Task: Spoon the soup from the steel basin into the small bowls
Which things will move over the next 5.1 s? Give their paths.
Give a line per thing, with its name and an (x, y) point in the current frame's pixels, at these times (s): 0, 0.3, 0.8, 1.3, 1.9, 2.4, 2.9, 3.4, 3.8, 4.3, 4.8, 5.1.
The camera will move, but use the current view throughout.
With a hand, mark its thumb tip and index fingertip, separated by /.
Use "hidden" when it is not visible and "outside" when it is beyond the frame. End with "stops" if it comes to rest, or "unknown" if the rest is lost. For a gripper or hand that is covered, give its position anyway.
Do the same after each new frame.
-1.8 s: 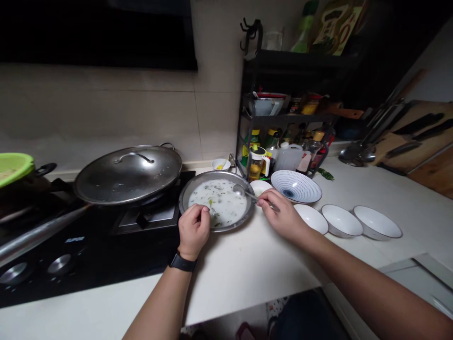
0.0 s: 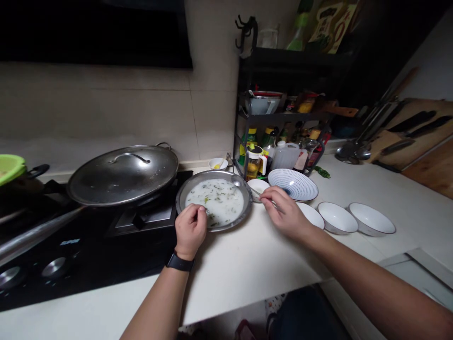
long-handled steel soup spoon: (258, 195) (248, 196) (256, 190) (284, 183) (274, 191) (249, 197) (253, 193) (285, 181) (278, 192) (259, 191) (247, 193) (253, 190)
right hand: (265, 200)/(259, 201) (256, 191)/(257, 195) (268, 182)/(273, 184) (296, 177)/(301, 178) (285, 205)/(278, 203) (255, 199)/(254, 202) (264, 184)/(270, 185) (298, 174)/(304, 176) (287, 192)/(286, 195) (268, 200)/(262, 200) (254, 185)/(258, 188) (263, 184)/(269, 183)

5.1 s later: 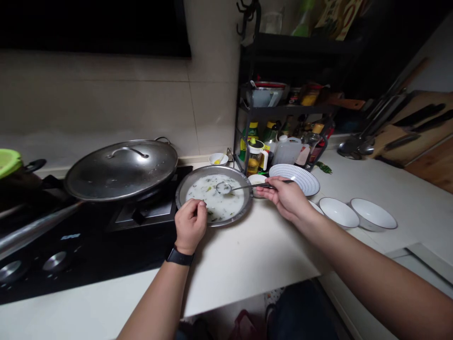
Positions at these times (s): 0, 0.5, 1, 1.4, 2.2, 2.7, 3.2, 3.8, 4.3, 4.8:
long-handled steel soup spoon: (253, 185) (290, 176) (278, 190) (254, 195) (257, 185) (286, 175) (279, 190) (247, 192) (254, 191) (275, 177)
right hand: (264, 179)/(270, 179) (304, 171)/(308, 170) (287, 207)/(281, 206) (263, 195)/(258, 196) (267, 177)/(272, 178) (299, 168)/(304, 169) (285, 202)/(282, 203) (255, 201)/(252, 204) (265, 183)/(268, 182) (290, 170)/(294, 170)

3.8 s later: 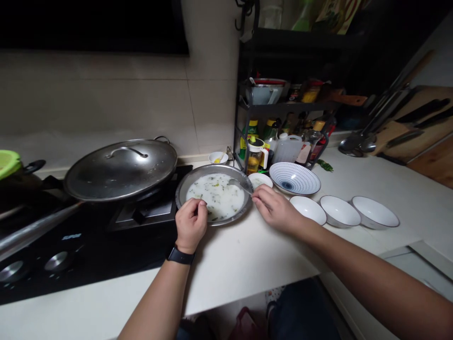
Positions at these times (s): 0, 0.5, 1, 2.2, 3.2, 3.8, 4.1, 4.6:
long-handled steel soup spoon: (247, 191) (254, 190) (275, 175) (251, 189) (261, 180) (289, 177) (282, 187) (277, 183)
right hand: (255, 199)/(252, 202) (265, 182)/(268, 181) (291, 168)/(295, 168) (259, 196)/(255, 197) (275, 172)/(279, 171) (302, 170)/(306, 171) (289, 196)/(285, 196) (288, 187)/(283, 186)

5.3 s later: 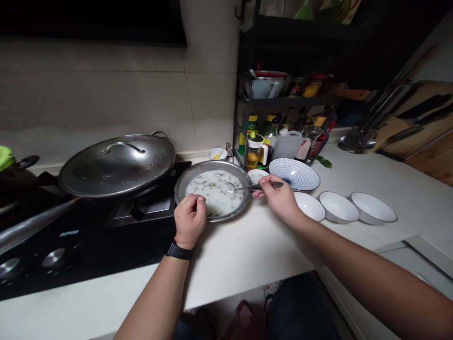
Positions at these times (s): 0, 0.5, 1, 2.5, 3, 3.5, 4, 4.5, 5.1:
long-handled steel soup spoon: (252, 188) (257, 180) (289, 166) (253, 185) (261, 178) (297, 167) (316, 174) (307, 180) (263, 177)
left hand: (201, 198)/(205, 205) (201, 198)/(205, 205) (201, 198)/(205, 205) (201, 198)/(205, 206) (201, 198)/(205, 205) (201, 198)/(205, 205) (201, 198)/(205, 205) (201, 198)/(205, 205) (254, 227)/(253, 239)
right hand: (259, 180)/(260, 184) (271, 170)/(275, 172) (306, 158)/(308, 158) (261, 178)/(260, 182) (275, 170)/(277, 169) (318, 161)/(317, 160) (330, 169)/(330, 168) (311, 191)/(307, 191) (271, 174)/(271, 178)

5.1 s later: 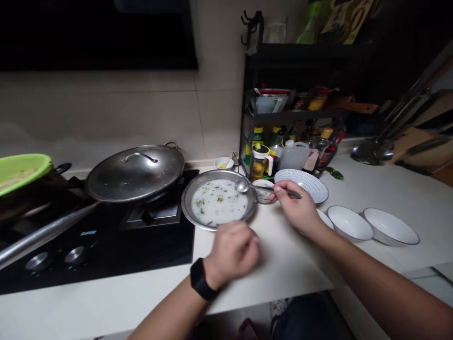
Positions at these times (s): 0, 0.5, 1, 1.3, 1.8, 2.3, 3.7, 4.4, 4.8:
long-handled steel soup spoon: (266, 189) (256, 195) (261, 186) (272, 180) (331, 178) (318, 194) (256, 185) (319, 175) (331, 189)
left hand: (255, 240)/(254, 251) (278, 256)/(273, 261) (272, 247)/(267, 254) (271, 246)/(267, 252) (269, 245)/(266, 252) (269, 244)/(264, 250) (272, 235)/(266, 247) (276, 243)/(278, 241) (274, 241)/(278, 239)
right hand: (273, 187)/(274, 190) (264, 186)/(267, 188) (273, 178)/(278, 178) (285, 173)/(289, 172) (343, 173)/(351, 170) (325, 207)/(320, 207) (266, 176)/(271, 177) (340, 169)/(340, 169) (344, 182)/(346, 184)

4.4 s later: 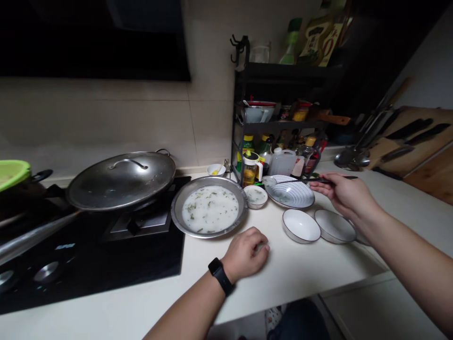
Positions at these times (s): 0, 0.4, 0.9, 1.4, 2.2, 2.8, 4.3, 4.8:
long-handled steel soup spoon: (304, 180) (315, 193) (288, 189) (247, 200) (264, 188) (313, 183) (244, 192) (252, 191)
left hand: (266, 249)/(269, 246) (265, 246)/(268, 243) (265, 246)/(268, 241) (264, 247)/(268, 242) (265, 245)/(268, 242) (282, 244)/(284, 248) (273, 233)/(272, 243) (274, 235)/(272, 244)
right hand: (322, 174)/(322, 174) (327, 186)/(328, 188) (300, 197)/(296, 197) (253, 196)/(253, 200) (277, 180)/(279, 180) (328, 178)/(328, 177) (249, 193)/(246, 196) (262, 183)/(266, 181)

